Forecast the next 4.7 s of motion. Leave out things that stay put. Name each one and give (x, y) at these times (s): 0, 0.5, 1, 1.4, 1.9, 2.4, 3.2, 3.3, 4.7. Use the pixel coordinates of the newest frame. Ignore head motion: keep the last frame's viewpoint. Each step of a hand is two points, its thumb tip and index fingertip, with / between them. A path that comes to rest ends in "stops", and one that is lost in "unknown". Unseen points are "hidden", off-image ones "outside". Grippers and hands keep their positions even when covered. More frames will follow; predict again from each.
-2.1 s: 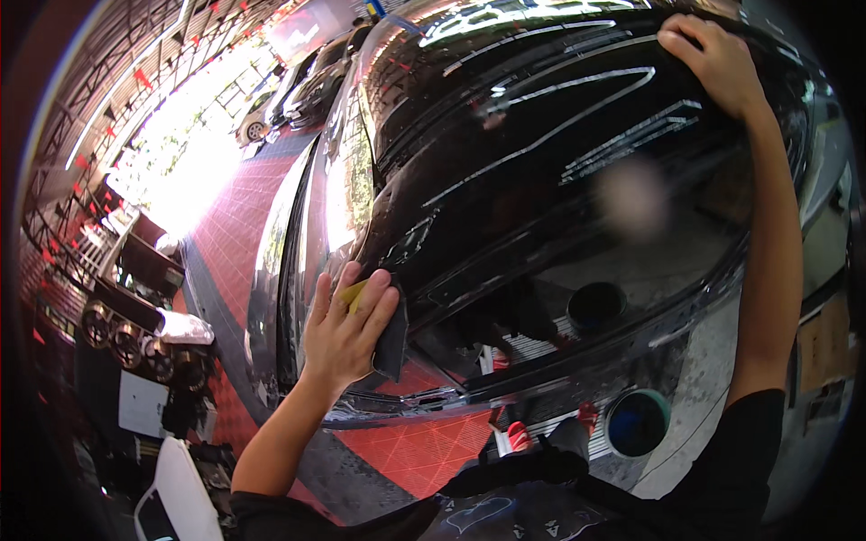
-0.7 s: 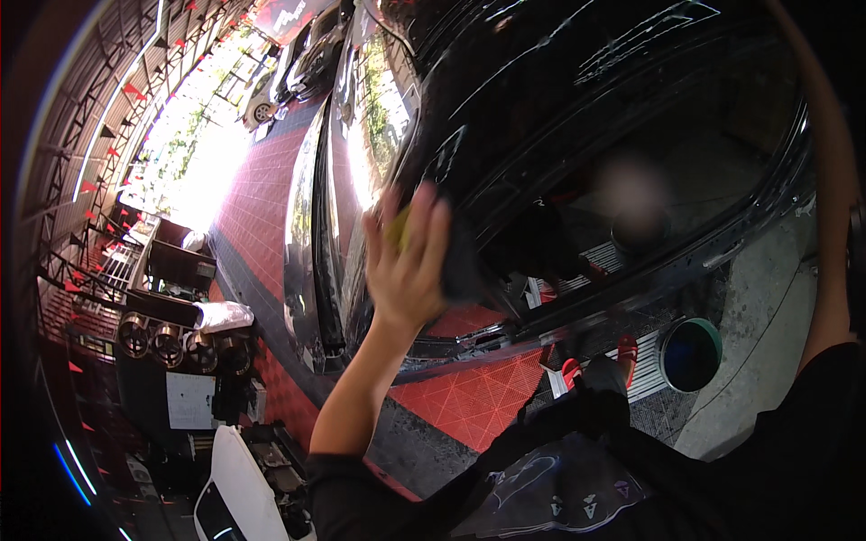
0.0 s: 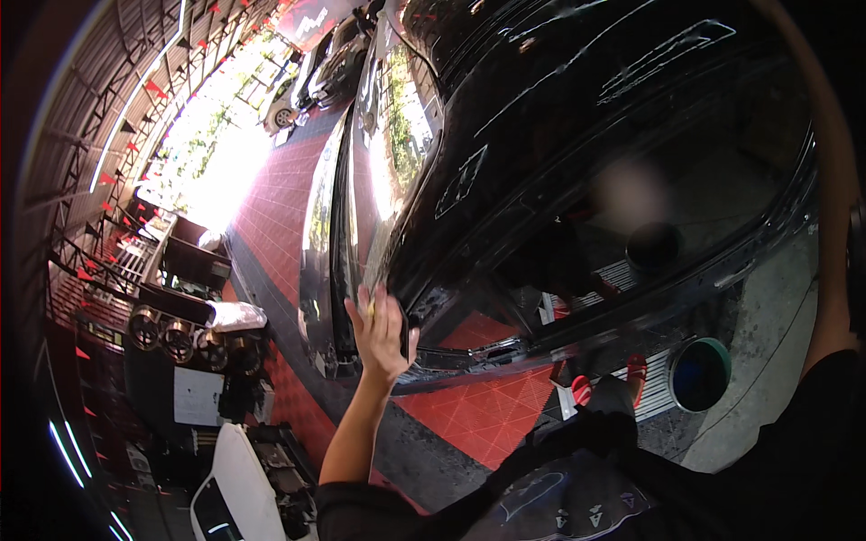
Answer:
dark gray sandpaper with yellow sanding pad: (386, 319) (409, 282) (491, 191) (408, 238) (502, 175) (536, 153) (504, 228) (522, 187) (447, 275)
left hand: (420, 321)/(397, 284) (442, 288)/(420, 243) (498, 225)/(494, 149) (434, 238)/(423, 179) (504, 197)/(529, 124) (531, 187)/(560, 108) (504, 253)/(506, 182) (525, 233)/(529, 155) (453, 269)/(410, 285)

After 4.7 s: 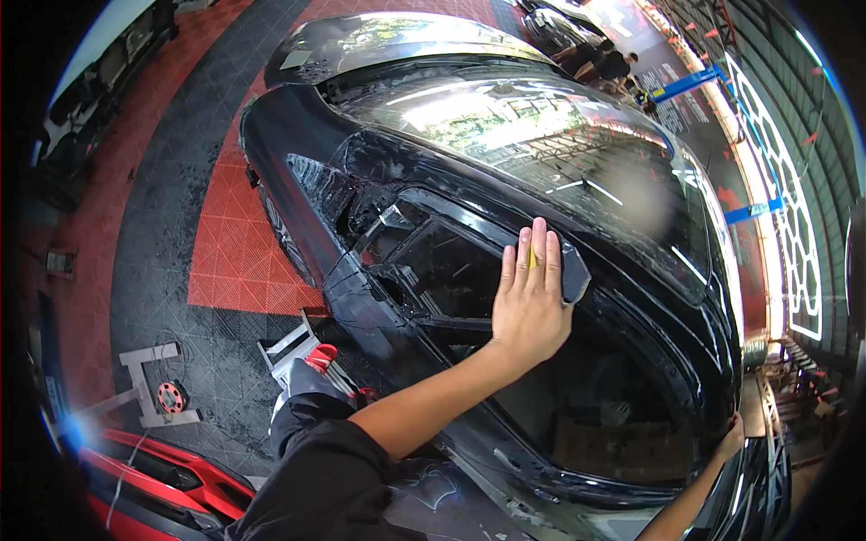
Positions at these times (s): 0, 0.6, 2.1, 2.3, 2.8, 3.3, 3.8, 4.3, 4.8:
dark gray sandpaper with yellow sanding pad: (556, 269) (454, 211) (545, 254) (495, 219) (564, 270) (549, 269) (527, 217) (521, 245) (581, 361)
left hand: (560, 273)/(531, 223) (483, 213)/(446, 186) (537, 270)/(524, 218) (513, 239)/(492, 193) (561, 276)/(542, 219) (559, 276)/(535, 225) (525, 234)/(501, 174) (531, 257)/(527, 211) (590, 369)/(620, 338)

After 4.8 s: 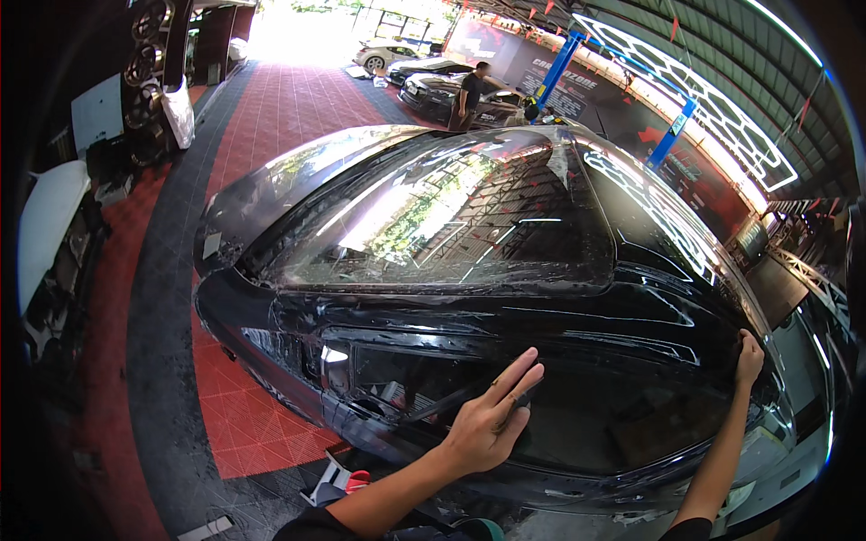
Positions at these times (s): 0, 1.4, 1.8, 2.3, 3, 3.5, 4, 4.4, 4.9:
dark gray sandpaper with yellow sanding pad: (511, 403) (529, 494) (534, 487) (516, 481) (508, 500) (511, 506) (513, 504) (512, 502) (510, 496)
left hand: (526, 405)/(537, 366) (525, 496)/(519, 489) (533, 482)/(521, 470) (502, 492)/(497, 484) (501, 507)/(506, 500) (494, 511)/(495, 507) (513, 497)/(512, 494) (519, 494)/(522, 489) (517, 486)/(517, 483)
right hand: (748, 336)/(743, 332) (518, 499)/(539, 483) (527, 495)/(526, 502) (519, 492)/(525, 480) (495, 512)/(501, 511) (508, 515)/(509, 512) (522, 502)/(519, 499) (519, 502)/(520, 497) (515, 502)/(516, 496)

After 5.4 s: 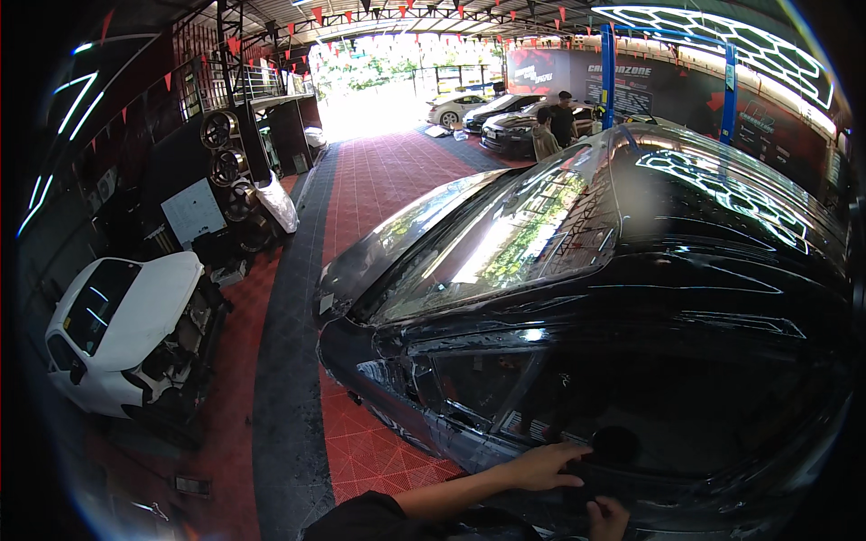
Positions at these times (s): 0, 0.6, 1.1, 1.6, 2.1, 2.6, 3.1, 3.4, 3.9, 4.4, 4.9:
left hand: (580, 475)/(587, 458) (589, 472)/(587, 471) (588, 477)/(581, 477) (584, 477)/(582, 475) (585, 480)/(587, 476) (585, 478)/(577, 476) (584, 477)/(583, 470) stops

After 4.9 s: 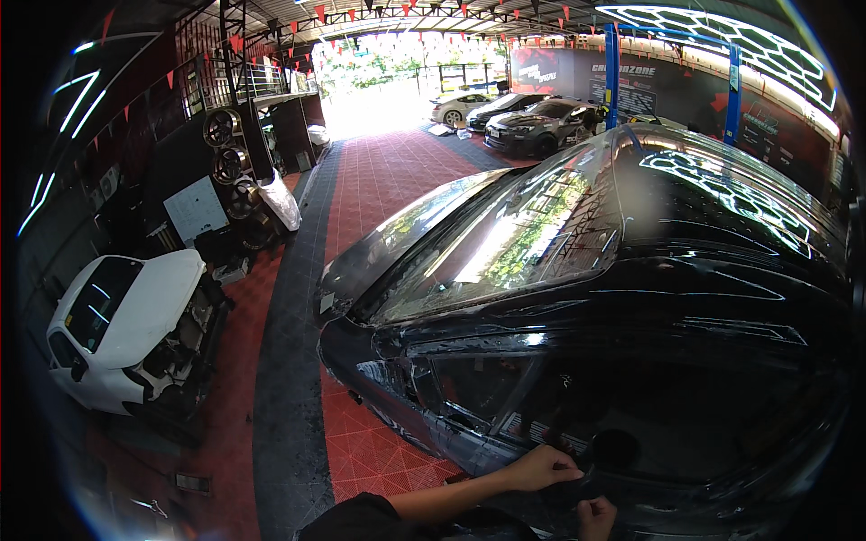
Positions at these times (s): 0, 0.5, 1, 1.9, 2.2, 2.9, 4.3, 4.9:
left hand: (579, 474)/(575, 475) (577, 472)/(569, 476) (579, 472)/(573, 475) (578, 470)/(571, 475) (575, 471)/(570, 475) (577, 474)/(569, 476) (578, 482)/(563, 488) (577, 482)/(567, 485)

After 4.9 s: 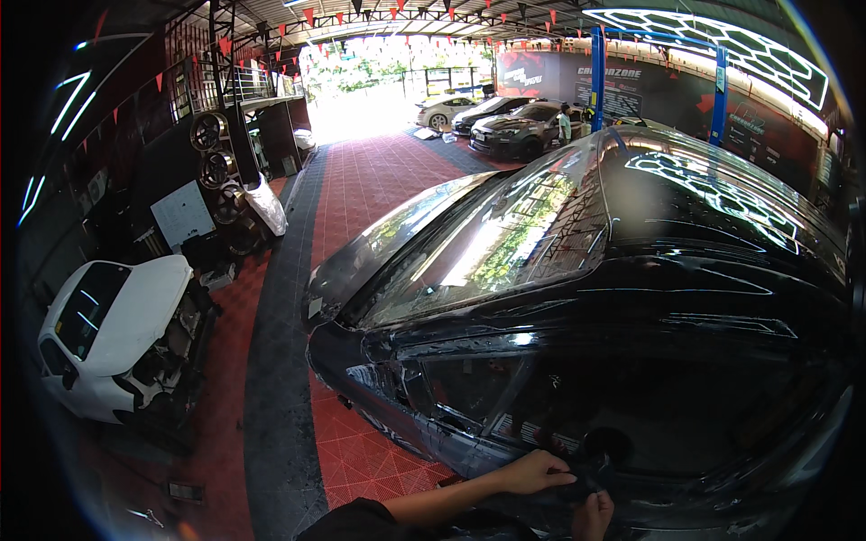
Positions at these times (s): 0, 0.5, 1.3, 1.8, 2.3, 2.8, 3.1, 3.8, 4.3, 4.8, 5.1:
dark gray sandpaper with yellow sanding pad: (585, 484) (583, 486) (585, 489) (585, 484) (581, 496) (577, 502) (574, 498) (586, 484) stops
left hand: (572, 479)/(562, 483) (571, 484)/(562, 485) (564, 497)/(551, 494) (567, 489)/(552, 491) (565, 494)/(558, 497) (564, 499)/(553, 501) (562, 494)/(551, 494) (564, 462)/(569, 455) (564, 467)/(565, 464) (556, 473)/(554, 467) (560, 469)/(561, 464)
right hand: (591, 492)/(588, 503) (583, 496)/(582, 491) (587, 496)/(595, 481) (584, 497)/(589, 484) (590, 511)/(591, 488) (577, 498)/(576, 480) (571, 499)/(570, 482) (609, 488)/(606, 474) (607, 487)/(596, 475) (604, 488)/(590, 479) (603, 487)/(589, 478)

